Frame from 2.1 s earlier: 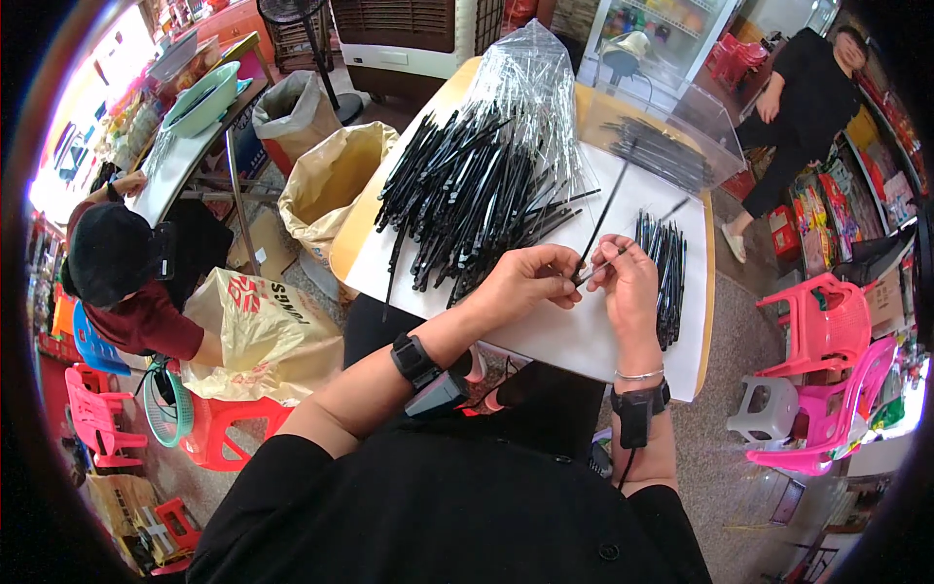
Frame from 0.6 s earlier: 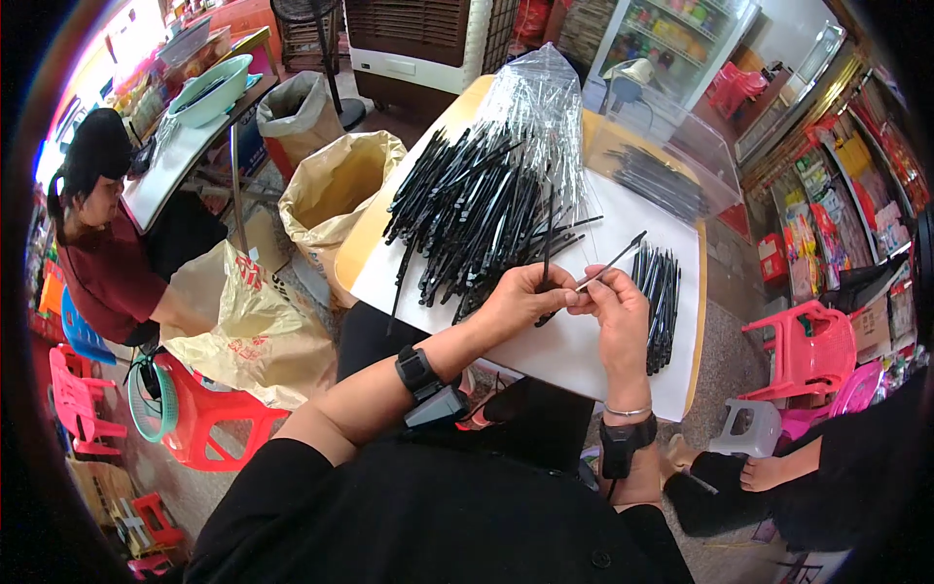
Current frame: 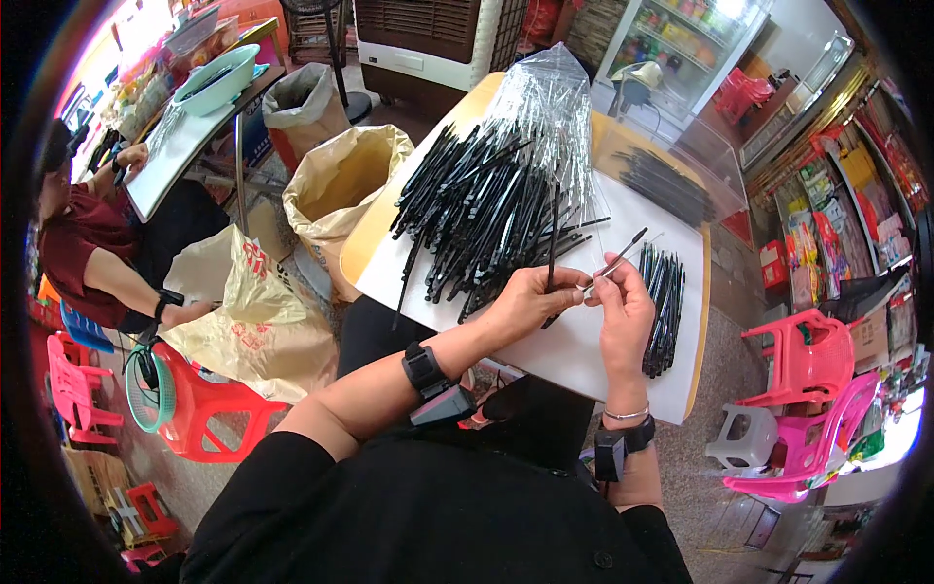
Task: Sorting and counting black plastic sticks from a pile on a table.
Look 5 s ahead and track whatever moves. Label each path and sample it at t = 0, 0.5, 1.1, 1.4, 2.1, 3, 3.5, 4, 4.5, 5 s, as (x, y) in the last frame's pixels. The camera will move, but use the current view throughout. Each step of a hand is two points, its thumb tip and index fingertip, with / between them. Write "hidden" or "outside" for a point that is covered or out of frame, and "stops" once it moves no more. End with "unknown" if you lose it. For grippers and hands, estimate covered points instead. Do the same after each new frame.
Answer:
hinged black plastic stick: (572, 288) (573, 288) (672, 298) hidden hidden hidden hidden hidden hidden hidden
hinged black plastic stick: hidden hidden hidden hidden hidden (570, 254) (604, 232) (581, 225) (570, 222) (566, 214)
thin metal wire: hidden hidden hidden hidden hidden hidden hidden (599, 247) (619, 268) (580, 240)
left hand: (580, 295)/(584, 290) (584, 306)/(585, 291) (589, 325)/(592, 307) (585, 337)/(587, 325) (586, 336)/(588, 324) (576, 272)/(588, 281) (583, 294)/(585, 295) (575, 284)/(577, 284) (570, 278)/(571, 274) (566, 278)/(567, 273)
right hand: (602, 278)/(601, 264) (602, 270)/(600, 255) (673, 290)/(677, 294) (623, 275)/(621, 262) (593, 259)/(586, 244) (584, 296)/(589, 285) (593, 272)/(596, 274) (609, 256)/(611, 257) (639, 292)/(640, 295) (584, 249)/(584, 234)

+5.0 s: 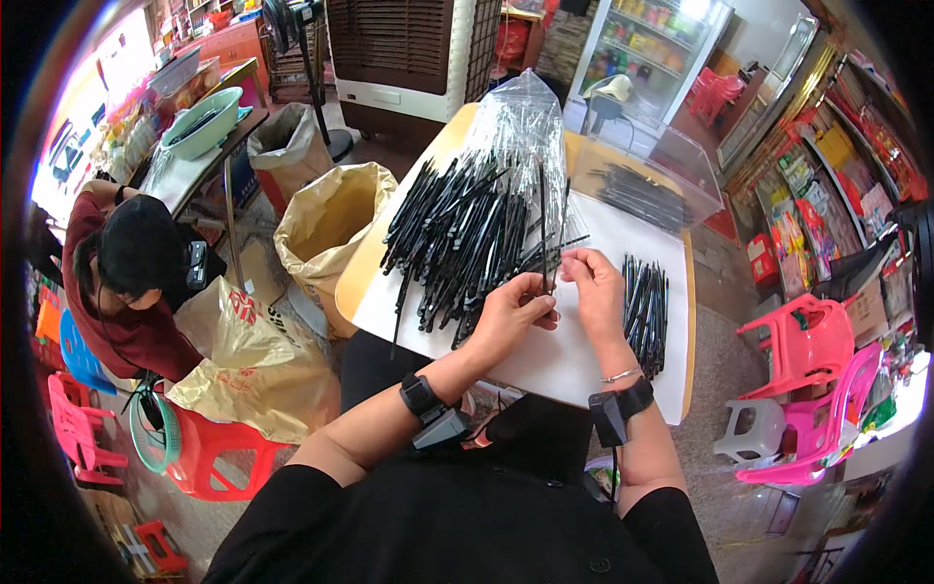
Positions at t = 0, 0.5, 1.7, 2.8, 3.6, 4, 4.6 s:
hinged black plastic stick: (546, 237) (532, 237) (542, 234) (562, 264) (564, 268) (568, 285) (567, 293)
thin metal wire: (562, 260) (562, 271) (632, 246) (585, 271) (588, 275) (599, 251) (577, 275)
right hand: (566, 268)/(564, 254) (562, 285)/(561, 280) (615, 243)/(602, 243) (580, 268)/(573, 266) (574, 273)/(569, 272) (578, 267)/(575, 266) (583, 281)/(574, 275)

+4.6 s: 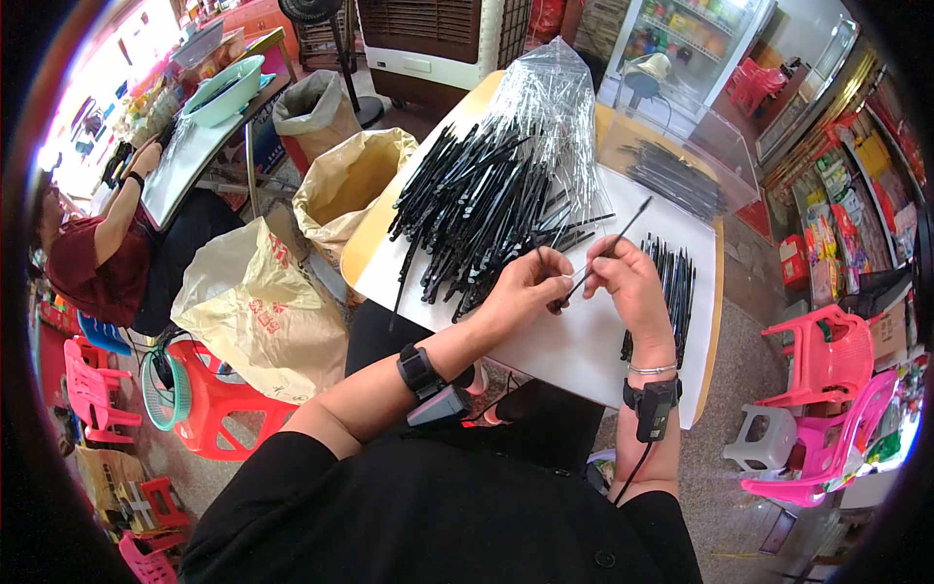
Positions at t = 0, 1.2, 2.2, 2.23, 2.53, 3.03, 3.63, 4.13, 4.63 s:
hinged black plastic stick: (584, 274) (559, 252) (679, 263) (683, 264) hidden hidden hidden hidden hidden
hinged black plastic stick: hidden hidden hidden hidden hidden (546, 243) (549, 299) (547, 324) (498, 361)
left hand: (570, 278)/(568, 277) (568, 274)/(570, 276) (583, 307)/(586, 293) (583, 307)/(585, 294) (581, 327)/(587, 313) (558, 317)/(565, 308) (520, 294)/(525, 290) (517, 336)/(521, 336) (473, 382)/(494, 368)
right hand: (601, 262)/(592, 255) (582, 256)/(572, 246) (650, 264)/(662, 267) (660, 271)/(673, 275) (638, 270)/(651, 253) (574, 226)/(568, 220) (605, 262)/(603, 256) (604, 288)/(599, 279) (565, 319)/(559, 307)

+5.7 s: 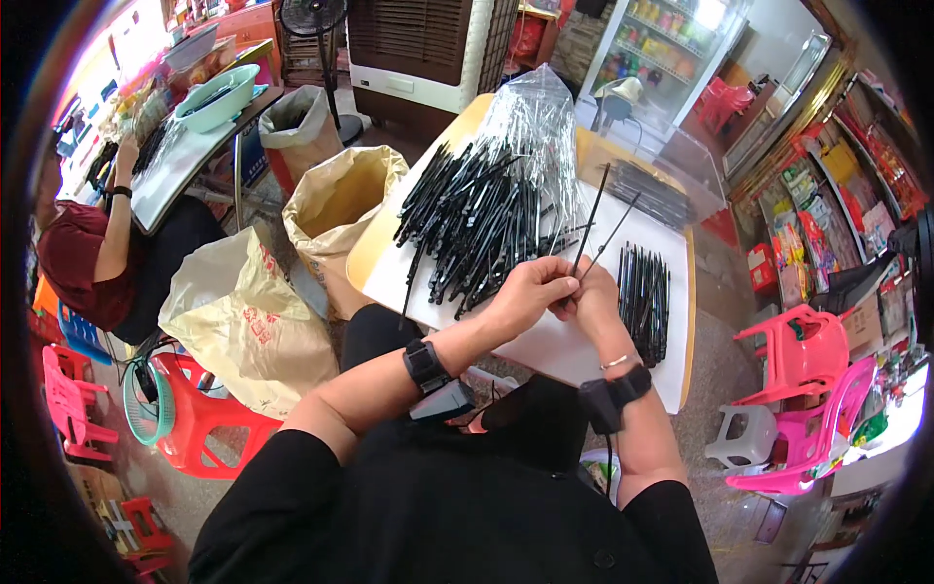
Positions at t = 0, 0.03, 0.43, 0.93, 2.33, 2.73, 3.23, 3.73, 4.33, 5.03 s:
hinged black plastic stick: (587, 237) (588, 235) (565, 222) (579, 228) (590, 257) (570, 264) (545, 277) (556, 293) (560, 279) (558, 266)
thin metal wire: hidden hidden (595, 281) (599, 254) (601, 260) (609, 243) (603, 244) (602, 275) (603, 249) (586, 246)
left hand: (575, 280)/(579, 285) (574, 279)/(578, 283) (553, 271)/(554, 267) (563, 291)/(569, 278) (564, 301)/(569, 286) (563, 293)/(559, 290) (542, 262)/(538, 266) (565, 290)/(564, 291) (563, 288)/(560, 287) (561, 290)/(561, 278)
right hand: (572, 270)/(570, 279) (575, 274)/(575, 280) (617, 296)/(605, 292) (605, 250)/(600, 249) (592, 258)/(586, 255) (602, 252)/(597, 248) (594, 292)/(581, 245) (587, 273)/(581, 281) (590, 264)/(579, 264) (576, 260)/(582, 233)

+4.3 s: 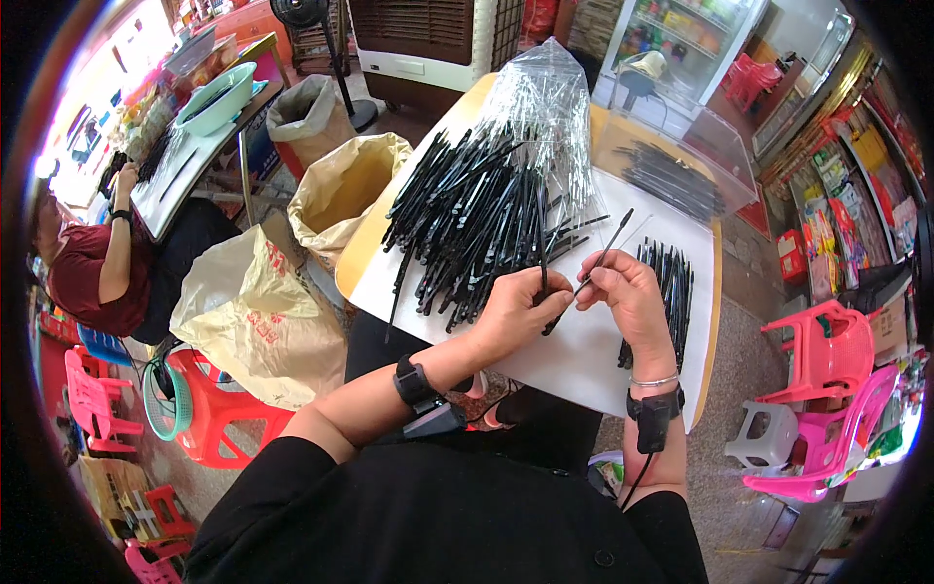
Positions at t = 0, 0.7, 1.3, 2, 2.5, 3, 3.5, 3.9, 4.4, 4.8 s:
hinged black plastic stick: (563, 286) (562, 270) (648, 259) hidden hidden hidden hidden hidden hidden hidden
hinged black plastic stick: hidden hidden hidden (536, 242) (543, 253) (603, 258) (571, 234) stops
thin metal wire: (613, 253) (594, 248) hidden hidden hidden hidden hidden hidden hidden hidden
left hand: (567, 296)/(565, 293) (566, 297)/(567, 283) (585, 327)/(586, 300) (558, 333)/(562, 323) (554, 297)/(559, 290) (558, 316)/(556, 303) (552, 303)/(548, 302) stops
right hand: (597, 269)/(586, 269) (582, 264)/(591, 231) (637, 271)/(645, 262) (528, 237)/(546, 227) (575, 297)/(575, 281) (572, 286)/(586, 280) (608, 247)/(609, 250) (613, 257)/(619, 260) (611, 273)/(620, 277) (592, 194)/(599, 197)

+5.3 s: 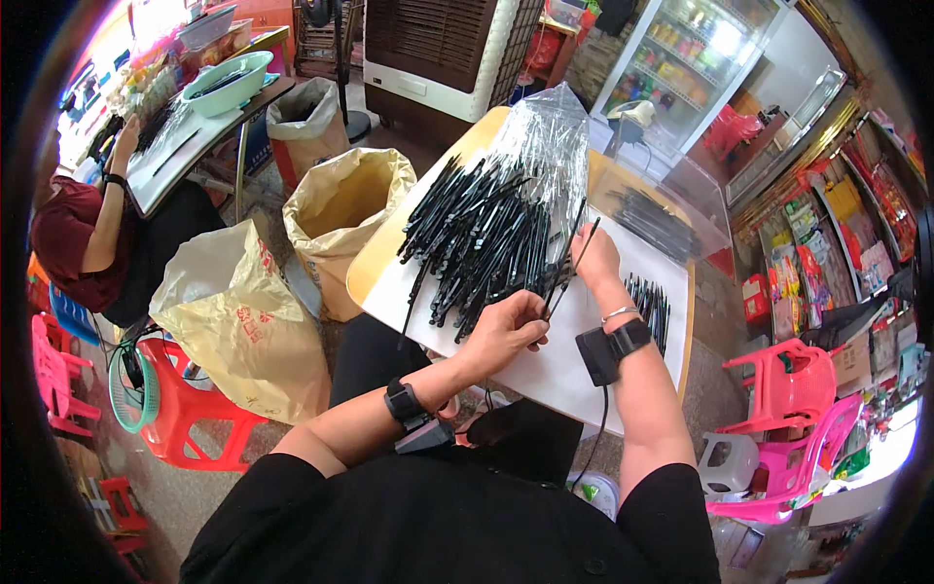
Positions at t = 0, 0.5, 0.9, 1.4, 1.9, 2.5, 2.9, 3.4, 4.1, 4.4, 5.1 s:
thin metal wire: hidden hidden hidden (596, 222) (585, 277) (613, 283) (604, 272) (606, 274) (627, 270) (654, 269) (620, 293)
right hand: (576, 236)/(583, 240) (587, 256)/(588, 263) (569, 246)/(574, 249) (602, 234)/(608, 239) (585, 298)/(595, 306) (632, 294)/(634, 297) (617, 273)/(615, 274) (628, 274)/(627, 274) (635, 267)/(634, 265) (660, 271)/(656, 269) (623, 290)/(625, 282)

